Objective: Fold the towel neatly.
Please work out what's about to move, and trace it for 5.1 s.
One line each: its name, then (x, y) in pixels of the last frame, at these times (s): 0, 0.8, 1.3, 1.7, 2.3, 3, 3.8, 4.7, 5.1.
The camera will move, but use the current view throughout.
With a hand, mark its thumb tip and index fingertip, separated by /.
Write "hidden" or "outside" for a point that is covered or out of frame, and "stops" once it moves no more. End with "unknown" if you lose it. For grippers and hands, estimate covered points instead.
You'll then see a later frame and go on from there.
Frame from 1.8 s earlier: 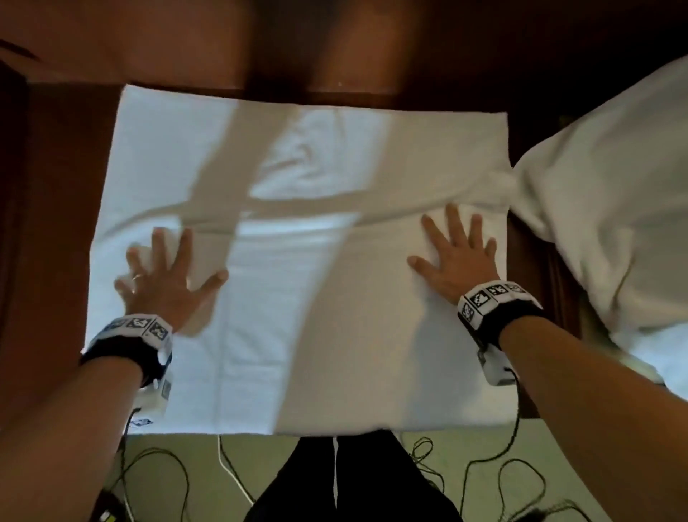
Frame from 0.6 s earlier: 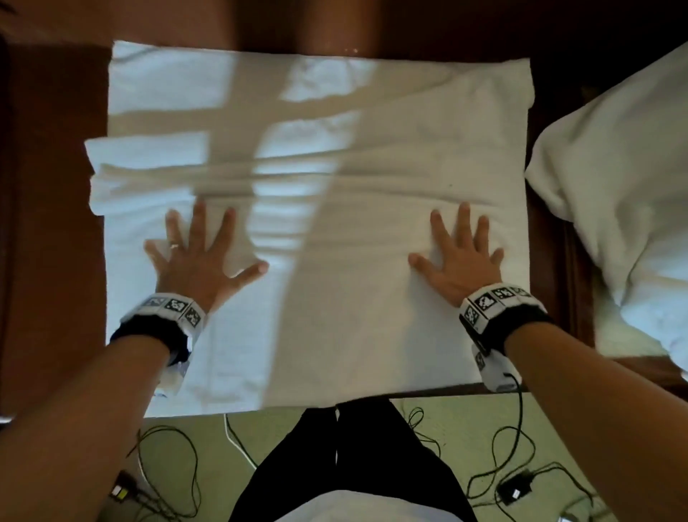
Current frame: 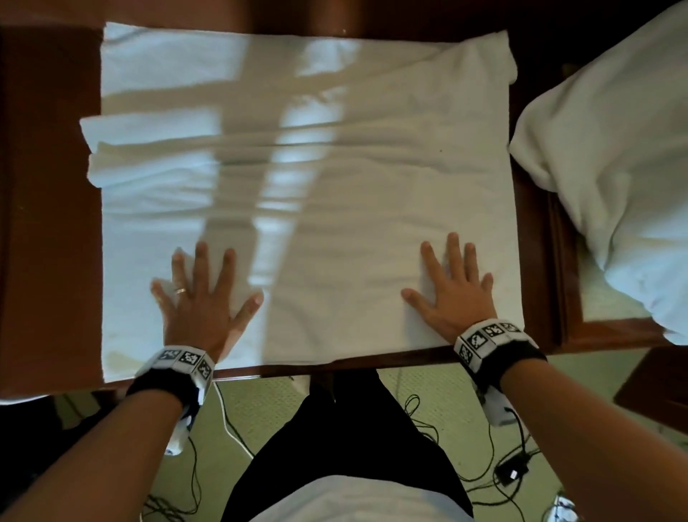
white towel with gold hotel lettering: (306, 202) (301, 208) (308, 219) (312, 220) (308, 211) (306, 212) (309, 228) (311, 210) (312, 203)
left hand: (259, 302)/(233, 260) (276, 330)/(248, 285) (278, 333)/(247, 287) (284, 325)/(248, 278) (288, 308)/(260, 259) (292, 341)/(268, 291) (256, 287)/(235, 240) (258, 278)/(251, 222) (252, 270)/(253, 209)
right hand: (407, 289)/(427, 244) (507, 319)/(512, 322) (467, 320)/(489, 284) (408, 300)/(422, 259) (444, 260)/(465, 228) (527, 343)/(538, 341) (403, 275)/(408, 258) (461, 195)/(476, 170) (459, 191)/(470, 162)

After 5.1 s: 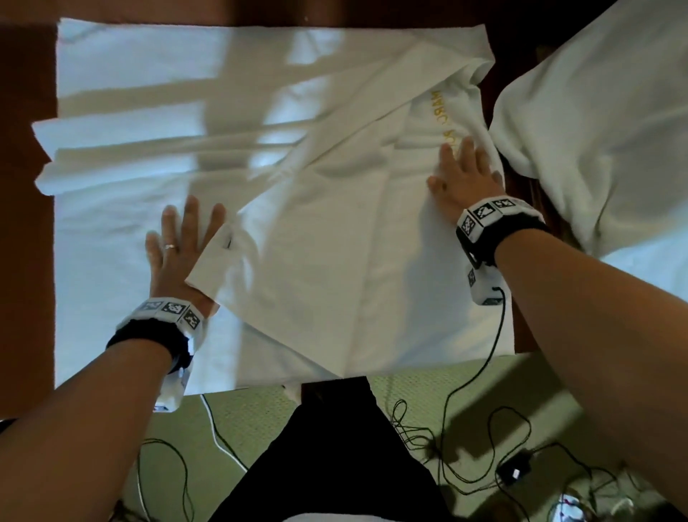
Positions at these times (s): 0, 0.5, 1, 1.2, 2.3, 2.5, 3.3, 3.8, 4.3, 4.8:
white towel with gold hotel lettering: (279, 199) (280, 201) (281, 217) (282, 224) (270, 219) (269, 217) (273, 227) (289, 232) (288, 254) (293, 242)
left hand: (219, 274)/(214, 208) (238, 288)/(219, 226) (230, 359)/(201, 312) (228, 366)/(196, 321) (229, 369)/(198, 321) (230, 369)/(197, 321) (246, 396)/(243, 342) (191, 412)/(201, 378) (119, 419)/(129, 415) (82, 359)/(81, 374)
right hand: (434, 180)/(446, 149) (400, 240)/(415, 200) (394, 301)/(411, 262) (255, 309)/(266, 280) (524, 377)/(517, 383) (524, 360)/(522, 357) (454, 359)/(471, 320) (467, 376)/(437, 348) (479, 367)/(471, 355) (493, 312)/(488, 298)

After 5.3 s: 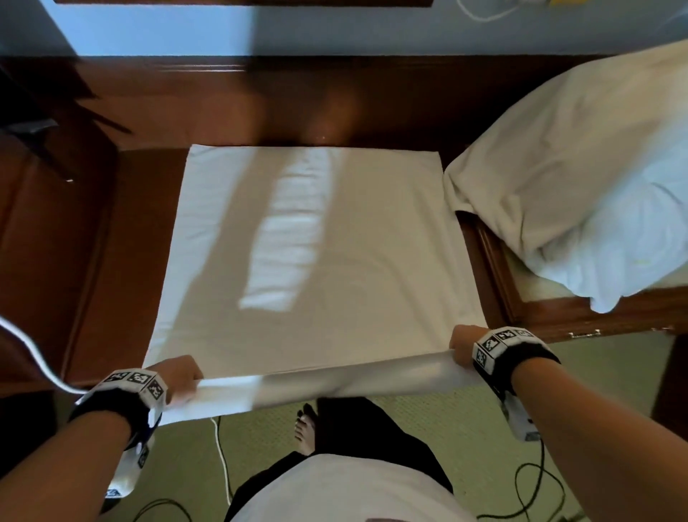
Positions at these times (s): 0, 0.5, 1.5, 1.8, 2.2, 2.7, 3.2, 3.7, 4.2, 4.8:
white towel with gold hotel lettering: (317, 271) (322, 261) (321, 243) (320, 250) (314, 251) (300, 251) (304, 251) (307, 255) (309, 243) (311, 267)
left hand: (177, 385)/(186, 388) (172, 316)/(179, 316) (257, 297)/(246, 268) (274, 308)/(257, 279) (292, 310)/(277, 281) (270, 300)/(248, 273) (228, 253)/(216, 250) (246, 180)/(240, 161) (234, 162)/(233, 160) (222, 239)/(216, 238)
right hand: (458, 354)/(460, 358) (468, 288)/(462, 290) (387, 286)/(393, 262) (362, 290)/(373, 264) (381, 296)/(383, 268) (370, 280)/(376, 251) (377, 240)/(382, 228) (370, 165)/(367, 154) (375, 150)/(378, 148) (412, 216)/(418, 216)

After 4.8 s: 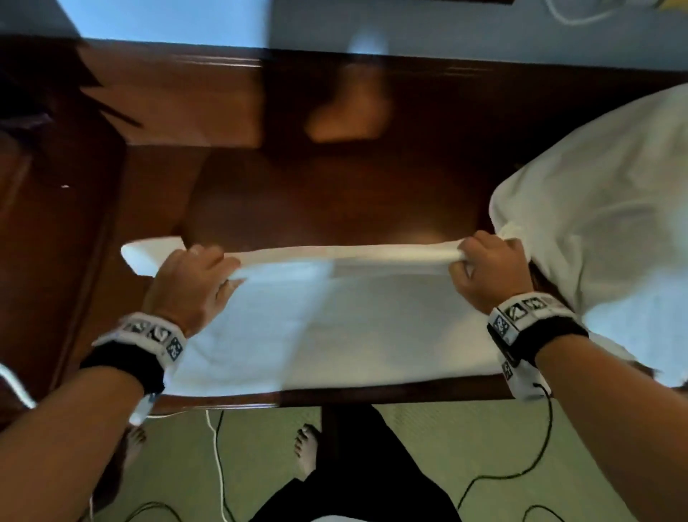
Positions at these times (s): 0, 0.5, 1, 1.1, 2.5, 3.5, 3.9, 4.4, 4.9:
white towel with gold hotel lettering: (333, 314) (323, 319) (324, 299) (322, 296) (317, 304) (311, 308) (388, 257) (406, 265) (403, 270)
left hand: (233, 278)/(226, 272) (264, 390)/(269, 356) (256, 367)/(276, 326) (260, 365)/(276, 326) (319, 325)/(304, 290) (326, 321)/(306, 286) (305, 332)/(297, 305) (310, 293)/(307, 286) (333, 340)/(338, 309)
right hand: (460, 262)/(466, 262) (463, 384)/(454, 351) (470, 357)/(447, 317) (464, 356)/(446, 318) (348, 310)/(352, 278) (468, 310)/(475, 315) (532, 176)/(536, 166) (415, 277)/(418, 252) (419, 374)/(404, 348)

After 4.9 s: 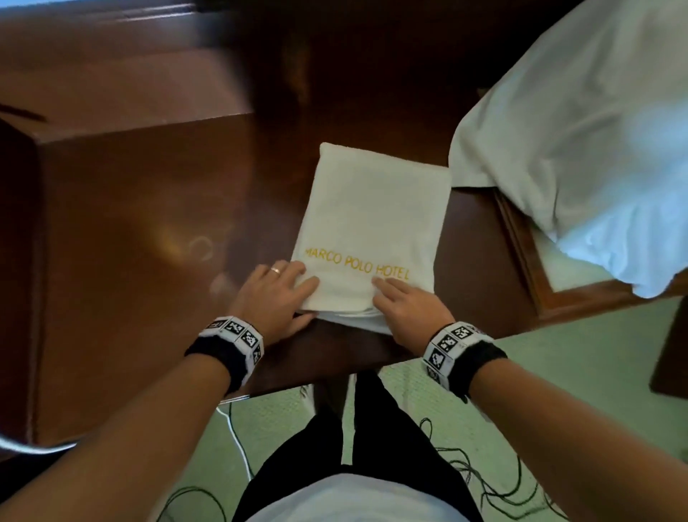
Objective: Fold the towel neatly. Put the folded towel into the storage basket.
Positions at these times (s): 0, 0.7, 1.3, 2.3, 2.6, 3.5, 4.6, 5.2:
white towel with gold hotel lettering: (371, 231) (370, 228) (372, 227) (372, 229) (370, 243) outside outside outside
left hand: (310, 318)/(310, 285) (296, 306)/(303, 294) (359, 266)/(351, 228) (343, 242)/(311, 238) (342, 261)/(322, 257) outside outside outside
right hand: (404, 333)/(385, 312) (420, 322)/(412, 306) (375, 264)/(385, 235) (410, 252)/(430, 246) (399, 267)/(416, 268) outside outside outside

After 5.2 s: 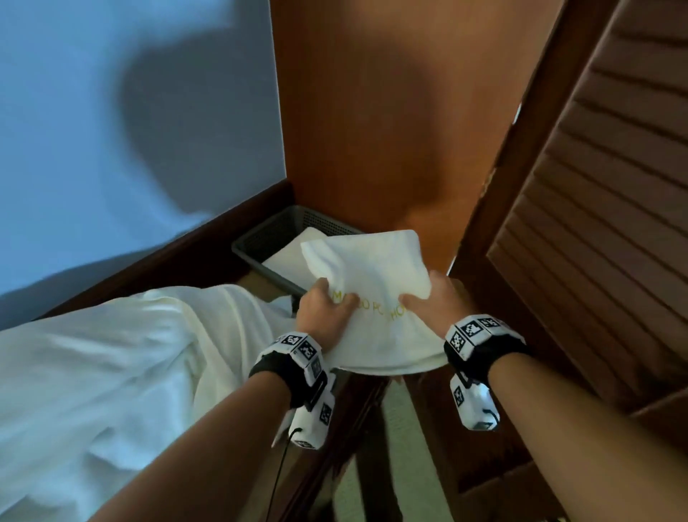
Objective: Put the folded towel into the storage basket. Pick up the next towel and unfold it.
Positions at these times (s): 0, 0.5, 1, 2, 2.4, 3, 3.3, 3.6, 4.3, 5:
white towel with gold hotel lettering: (374, 299) (338, 258) (315, 258) (316, 263) (318, 261) (308, 251) stops
large white towel: (118, 377) (118, 377) (118, 377) (118, 377) (118, 377) (118, 377) (118, 377) (39, 457) (110, 403) hidden
left hand: (356, 292)/(340, 296) (336, 262)/(325, 262) (327, 270)/(314, 272) (338, 286)/(327, 280) (333, 281)/(329, 284) (115, 353)/(135, 307) outside outside outside unknown
right hand: (401, 296)/(418, 289) (357, 240)/(369, 233) (338, 245)/(342, 238) (364, 253)/(352, 244) (360, 260)/(350, 255) (209, 279)/(205, 277) (52, 432)/(54, 422) (23, 381)/(29, 370) (144, 273)/(146, 281) unknown

